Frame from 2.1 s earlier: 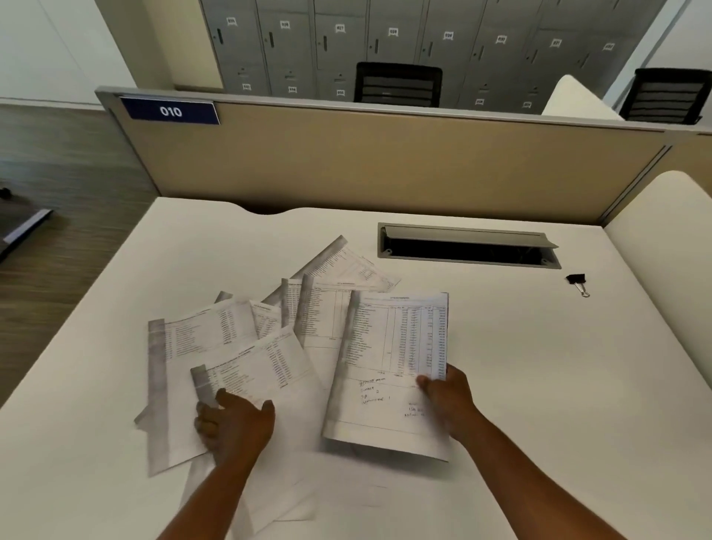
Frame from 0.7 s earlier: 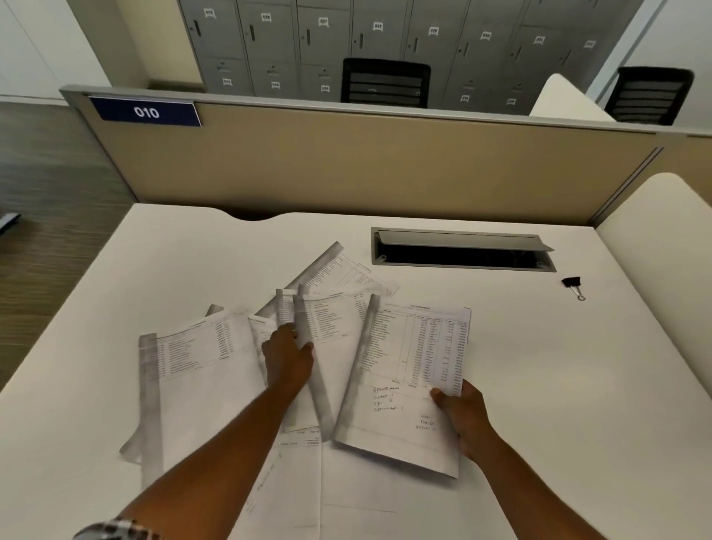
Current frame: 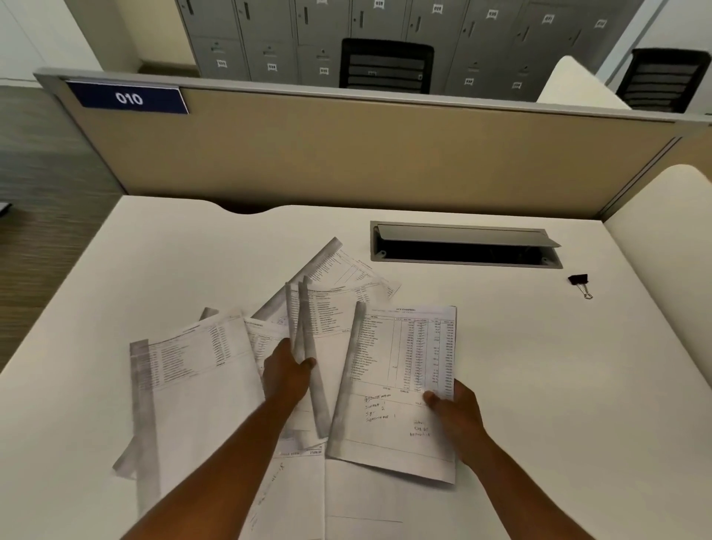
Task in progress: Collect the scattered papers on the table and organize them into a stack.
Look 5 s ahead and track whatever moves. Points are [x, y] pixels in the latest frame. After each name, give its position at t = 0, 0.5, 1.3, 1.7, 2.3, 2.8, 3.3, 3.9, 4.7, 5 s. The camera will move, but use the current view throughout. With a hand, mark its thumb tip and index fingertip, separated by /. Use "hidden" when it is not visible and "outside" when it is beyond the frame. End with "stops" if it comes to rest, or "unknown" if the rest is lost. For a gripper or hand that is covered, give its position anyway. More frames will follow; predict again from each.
paper stack with table and handwritten notes: [397, 387] [384, 412] [393, 385] [404, 382] [415, 383] [425, 365] [424, 369] [411, 361] [418, 382] [420, 374]
overlapping printed sheets with gray margins: [328, 345] [315, 413] hidden hidden hidden hidden hidden hidden hidden hidden
left hand: [313, 357]/[297, 349] [313, 390]/[322, 393] [345, 391]/[340, 364] [344, 378]/[326, 350] [355, 377]/[347, 352] [379, 356]/[368, 335] [361, 352]/[352, 332] [364, 351]/[350, 333] [374, 372]/[366, 356] [391, 375]/[375, 356]
right hand: [427, 394]/[433, 375] [412, 414]/[412, 395] [427, 381]/[434, 364] [442, 374]/[474, 347] [447, 379]/[488, 345] [450, 361]/[479, 340] [475, 356]/[490, 337] [440, 363]/[462, 336] [443, 364]/[460, 344] [440, 374]/[468, 344]

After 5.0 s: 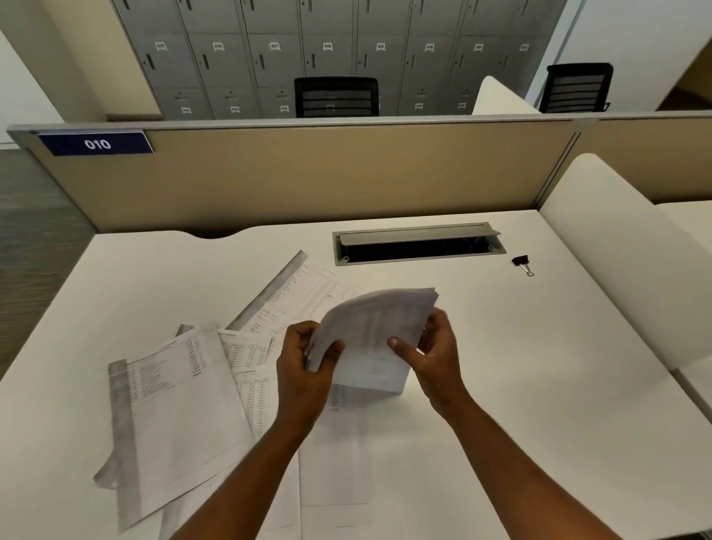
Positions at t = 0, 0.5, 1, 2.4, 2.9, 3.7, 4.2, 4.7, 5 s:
paper stack with table and handwritten notes: [369, 340] [369, 344] [380, 317] [362, 360] [362, 361] [368, 355] [367, 357] [368, 344] [385, 333]
left hand: [343, 341]/[326, 325] [336, 351]/[321, 333] [321, 364]/[290, 354] [304, 358]/[283, 334] [295, 364]/[296, 333] [292, 371]/[281, 345] [317, 376]/[278, 353] [324, 370]/[294, 372] [327, 376]/[284, 365]
right hand: [389, 339]/[410, 312] [396, 342]/[406, 327] [408, 336]/[420, 315] [434, 342]/[441, 309] [441, 346]/[424, 315] [429, 352]/[434, 337] [420, 374]/[426, 353] [414, 358]/[421, 344] [413, 341]/[422, 324]

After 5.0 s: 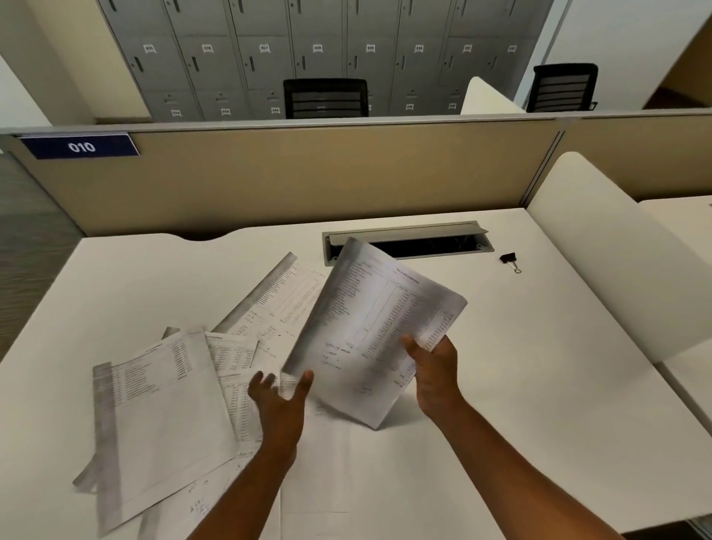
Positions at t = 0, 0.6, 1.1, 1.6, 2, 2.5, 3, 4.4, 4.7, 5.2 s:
paper stack with table and handwritten notes: [372, 331] [374, 313] [373, 330] [374, 341] [387, 313] [361, 318] [355, 322] [398, 339] [391, 331] [395, 357]
left hand: [314, 375]/[272, 366] [319, 300]/[321, 297] [315, 318]/[313, 310] [329, 349]/[322, 335] [311, 358]/[272, 344] [282, 330]/[280, 320] [279, 341]/[270, 328] [344, 341]/[302, 306] [350, 315]/[335, 302] [353, 388]/[361, 376]
right hand: [399, 338]/[408, 321] [409, 316]/[417, 305] [413, 317]/[423, 305] [402, 346]/[406, 333] [408, 343]/[414, 329] [417, 334]/[421, 312] [412, 330]/[419, 323] [415, 341]/[416, 332] [426, 331]/[426, 321] [427, 367]/[427, 366]

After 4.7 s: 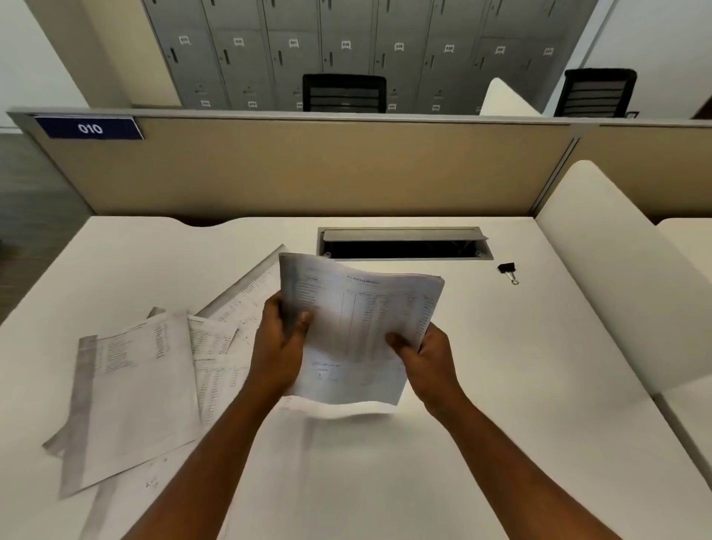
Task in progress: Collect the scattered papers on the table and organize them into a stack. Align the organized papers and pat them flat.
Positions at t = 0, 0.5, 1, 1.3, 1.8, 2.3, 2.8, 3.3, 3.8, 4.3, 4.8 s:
paper stack with table and handwritten notes: [354, 331] [357, 357] [341, 368] [342, 387] [377, 382] [389, 383] stops
printed sheet with short table and gray margin: [135, 395] [135, 395] [135, 395] [135, 395] [128, 394] [132, 396] [135, 422] [151, 421] [159, 442] [159, 456] [129, 447]
printed sheet with diagonal handwriting: [184, 451] [184, 451] [184, 451] [184, 451] [184, 451] [184, 451] [184, 491] [224, 474] hidden hidden hidden
faint printed sheet with table: [273, 434] [273, 434] [273, 434] [273, 434] [273, 434] [250, 433] [232, 394] hidden hidden hidden hidden
left hand: [309, 310]/[298, 297] [307, 385]/[314, 373] [284, 366]/[286, 366] [266, 385]/[265, 381] [154, 401]/[146, 390] [133, 413]/[88, 381] [113, 445]/[68, 399] [112, 437]/[98, 398] [129, 426]/[107, 413] [130, 427]/[116, 417] [88, 413]/[98, 403]
right hand: [390, 334]/[391, 324] [393, 372]/[392, 370] [373, 383]/[374, 367] [371, 396]/[370, 380] [400, 392]/[404, 388] [278, 411]/[295, 392] [211, 422]/[258, 385] [239, 407]/[285, 377] [211, 418]/[240, 389] [207, 427]/[219, 409] [180, 405]/[209, 410]

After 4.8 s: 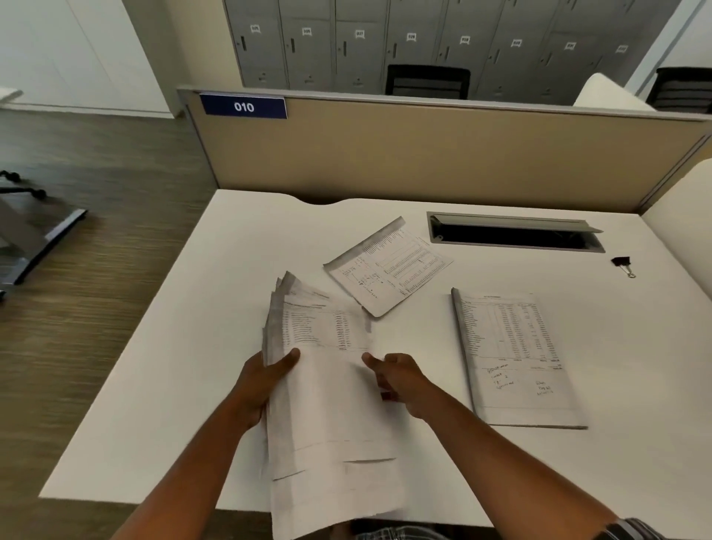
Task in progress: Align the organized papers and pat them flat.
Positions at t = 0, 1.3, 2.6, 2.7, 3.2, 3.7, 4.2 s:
printed sheet with short table and gray margin: [328, 384] [434, 315] [424, 305] [426, 306] [426, 271] [417, 307] [479, 327]
left hand: [300, 350]/[295, 345] [374, 286]/[377, 283] [353, 304]/[364, 317] [351, 304]/[362, 317] [370, 293]/[362, 287] [368, 325]/[364, 322] [422, 319]/[421, 312]
right hand: [360, 354]/[379, 362] [456, 299]/[457, 284] [466, 300]/[462, 298] [466, 301]/[462, 301] [456, 290]/[467, 277] [441, 322]/[448, 305] [523, 336]/[519, 324]

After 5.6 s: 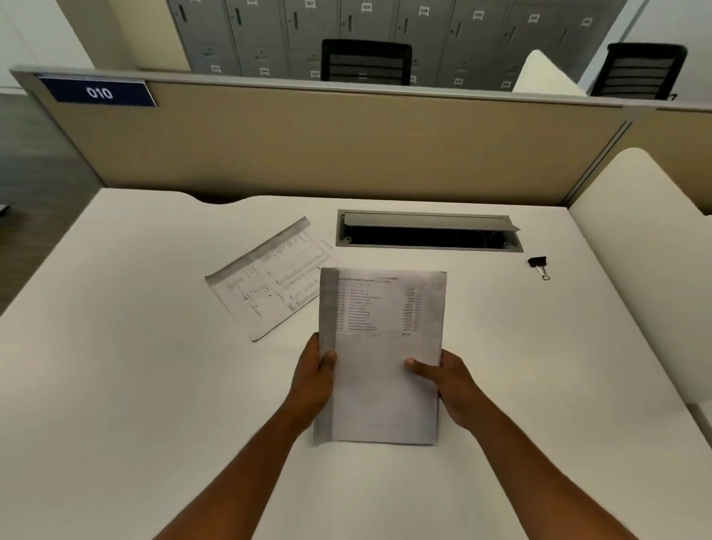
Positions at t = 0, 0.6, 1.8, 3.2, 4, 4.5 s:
printed sheet with short table and gray margin: [380, 354] [358, 324] [355, 363] [356, 337] [349, 335] [323, 344]
left hand: [333, 347]/[336, 332] [310, 327]/[304, 316] [298, 354]/[311, 364] [293, 344]/[293, 325] [279, 358]/[279, 344] [236, 343]/[231, 324]
right hand: [405, 360]/[410, 347] [390, 346]/[396, 330] [379, 376]/[385, 366] [375, 348]/[404, 320] [373, 360]/[390, 343] [399, 346]/[406, 327]

